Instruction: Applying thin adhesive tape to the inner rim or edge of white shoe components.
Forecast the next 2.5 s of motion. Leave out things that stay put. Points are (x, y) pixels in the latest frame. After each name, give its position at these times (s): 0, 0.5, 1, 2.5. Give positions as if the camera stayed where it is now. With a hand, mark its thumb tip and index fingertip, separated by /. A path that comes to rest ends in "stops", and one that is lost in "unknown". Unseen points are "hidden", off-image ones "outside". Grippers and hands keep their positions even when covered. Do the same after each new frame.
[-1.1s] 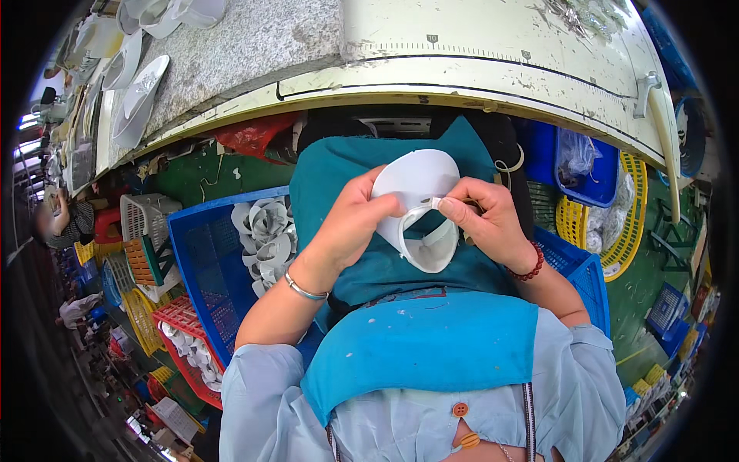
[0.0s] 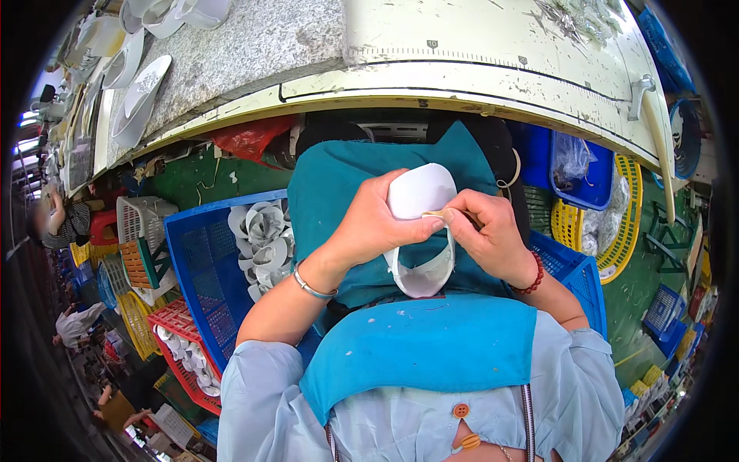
thin adhesive tape strip with tan backing: (439, 214) (462, 214) (453, 207) (443, 215)
left hand: (441, 222)/(434, 194) (426, 214)/(425, 190) (421, 229)/(427, 190) (421, 210)/(426, 196)
right hand: (448, 215)/(452, 220) (479, 207)/(472, 209) (465, 204)/(468, 209) (449, 212)/(455, 214)

